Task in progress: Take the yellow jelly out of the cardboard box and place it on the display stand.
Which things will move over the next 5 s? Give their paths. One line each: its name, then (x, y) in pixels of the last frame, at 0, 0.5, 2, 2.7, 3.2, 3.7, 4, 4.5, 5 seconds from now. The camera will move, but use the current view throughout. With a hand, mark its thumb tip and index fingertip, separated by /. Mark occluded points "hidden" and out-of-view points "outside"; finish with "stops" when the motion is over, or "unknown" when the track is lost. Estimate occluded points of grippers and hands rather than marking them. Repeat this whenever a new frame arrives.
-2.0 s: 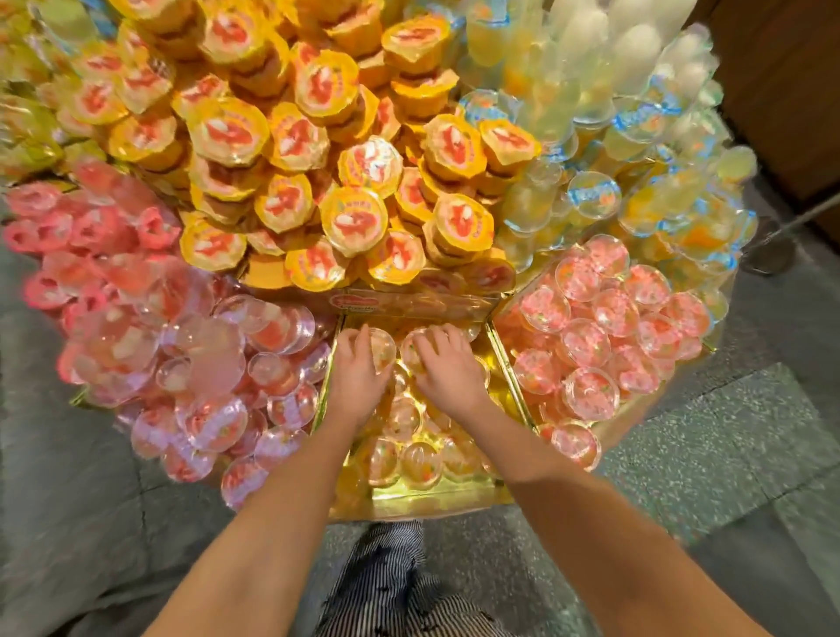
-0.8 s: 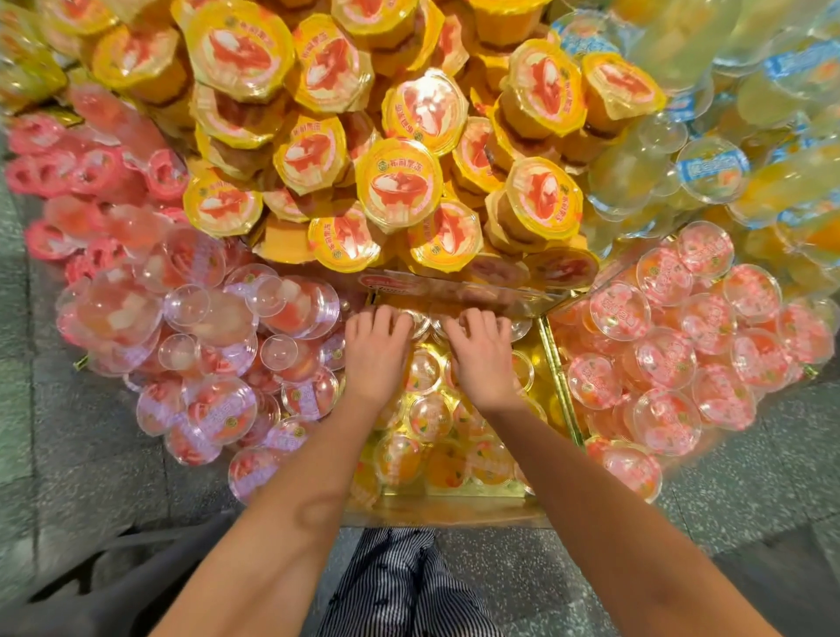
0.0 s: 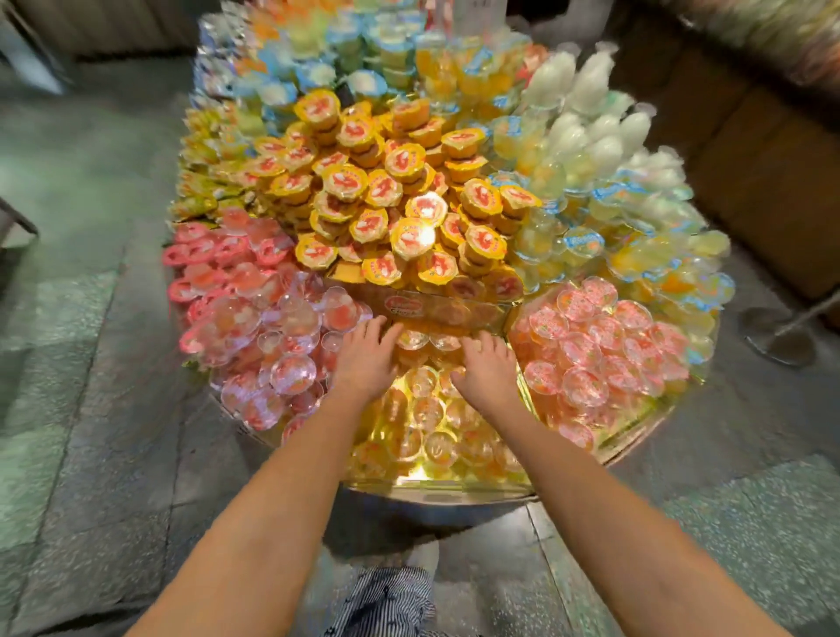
left hand: (393, 363)/(396, 322) (280, 502)/(270, 438) outside outside outside outside outside outside outside
right hand: (452, 370)/(463, 340) (346, 496)/(354, 437) outside outside outside outside outside outside outside

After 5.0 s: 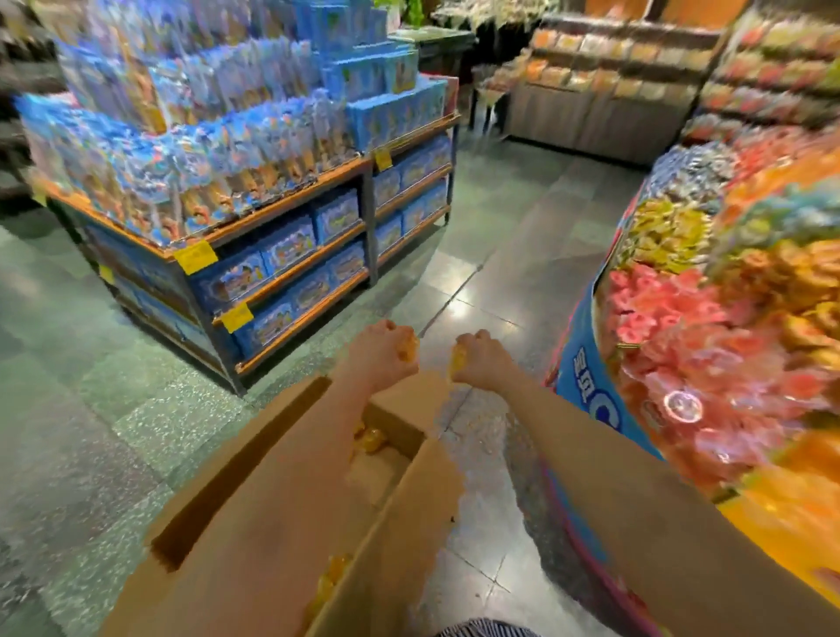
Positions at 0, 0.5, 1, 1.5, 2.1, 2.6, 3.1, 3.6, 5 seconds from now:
yellow jelly cup: (407, 348) (663, 370) outside outside outside outside outside outside hidden
yellow jelly cup: (459, 360) (738, 431) outside outside outside outside outside outside hidden
left hand: (416, 365)/(412, 329) (674, 392)/(669, 357) outside outside outside outside outside outside (351, 418)/(338, 392)
right hand: (449, 379)/(458, 344) (727, 450)/(733, 407) outside outside outside outside outside outside (401, 396)/(397, 370)

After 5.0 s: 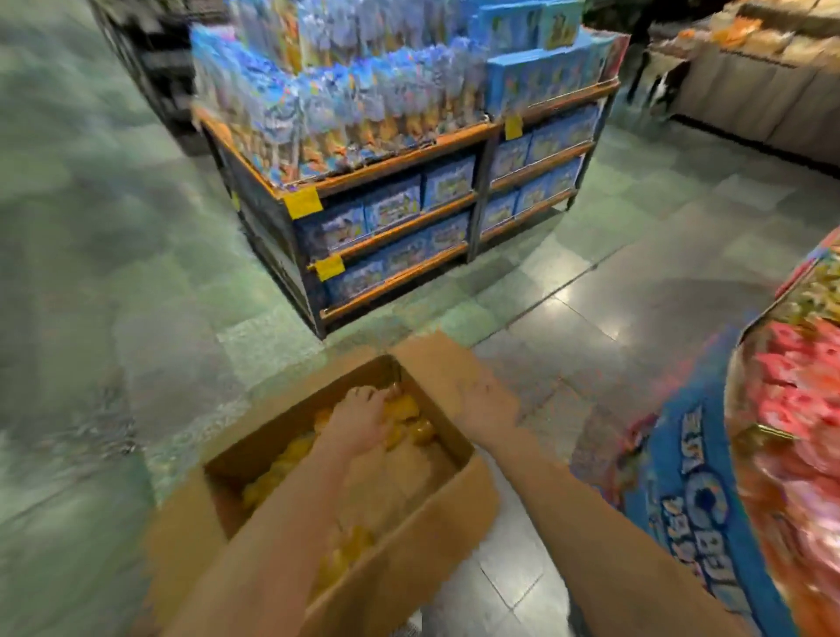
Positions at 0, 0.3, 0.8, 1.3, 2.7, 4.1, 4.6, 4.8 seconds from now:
yellow jelly cup: (358, 541) (358, 541) (358, 541) (357, 541) (340, 419) outside outside outside
yellow jelly cup: hidden (387, 430) (387, 430) (379, 432) (392, 394) outside outside outside
left hand: (393, 423)/(388, 389) (337, 450)/(329, 423) (348, 523)/(330, 502) (371, 533)/(352, 522) (356, 431)/(348, 412) outside outside outside
right hand: (453, 415)/(456, 383) (397, 422)/(402, 400) (387, 439)/(382, 424) (381, 444)/(367, 433) (383, 405)/(398, 379) outside outside outside

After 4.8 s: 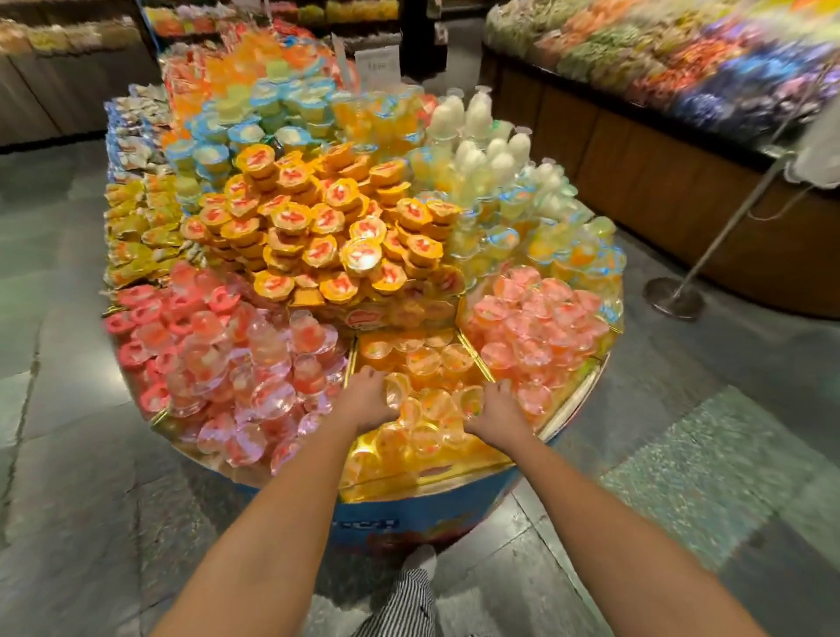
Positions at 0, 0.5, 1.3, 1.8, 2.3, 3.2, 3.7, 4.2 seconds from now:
yellow jelly cup: (394, 390) (396, 373) stops
yellow jelly cup: (472, 402) (470, 390) stops
left hand: (402, 411)/(383, 368) (407, 383)/(397, 353) (406, 379)/(398, 340) (388, 379)/(375, 339) (203, 595)/(165, 541) outside outside outside
right hand: (461, 425)/(482, 390) (463, 400)/(481, 380) (456, 390)/(482, 359) (448, 379)/(469, 343) (264, 565)/(279, 495) outside outside outside

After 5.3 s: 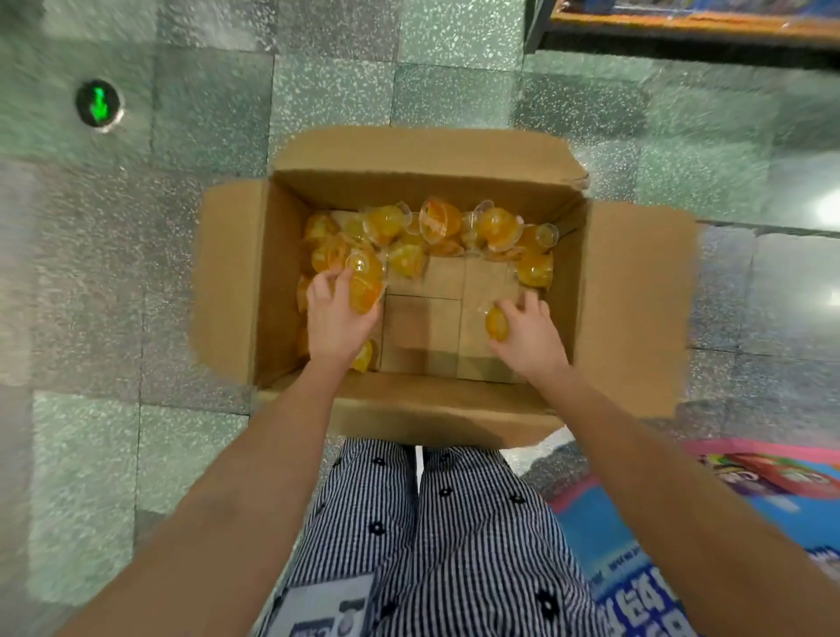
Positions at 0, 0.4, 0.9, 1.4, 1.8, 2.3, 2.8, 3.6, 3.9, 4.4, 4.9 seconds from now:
yellow jelly cup: (364, 288) (365, 281) (457, 482) outside outside outside outside outside outside outside outside
yellow jelly cup: (500, 322) (526, 330) (616, 615) outside outside outside outside outside outside outside outside
left hand: (380, 301)/(349, 268) (389, 291)/(348, 246) (484, 507)/(469, 388) outside outside outside outside outside outside outside outside
right hand: (491, 338)/(498, 302) (497, 336)/(543, 316) (589, 597)/(675, 625) outside outside outside outside outside outside outside outside

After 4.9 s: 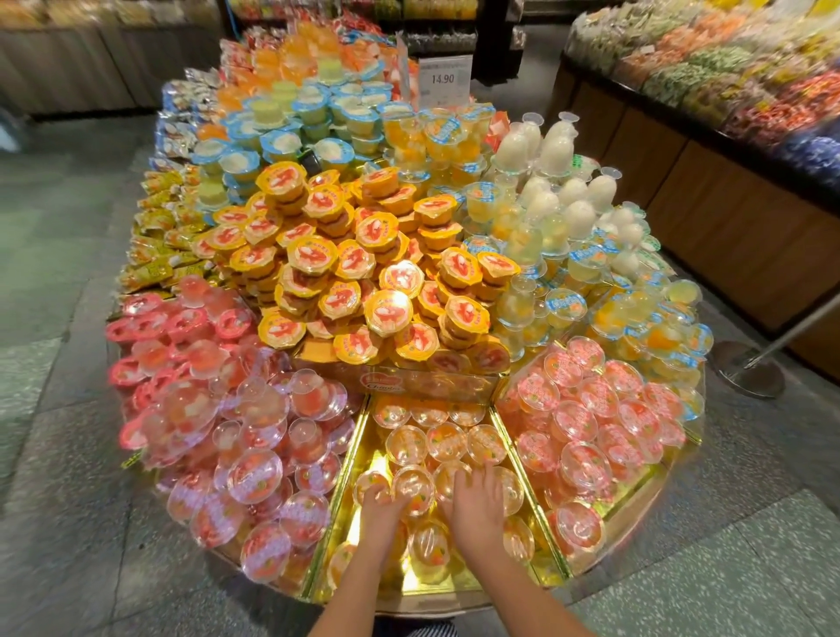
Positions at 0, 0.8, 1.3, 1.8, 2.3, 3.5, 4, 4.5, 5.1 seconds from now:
left hand: (411, 496)/(387, 484) (394, 526)/(370, 502) outside outside unknown
right hand: (440, 493)/(456, 468) (440, 550)/(470, 514) outside outside unknown

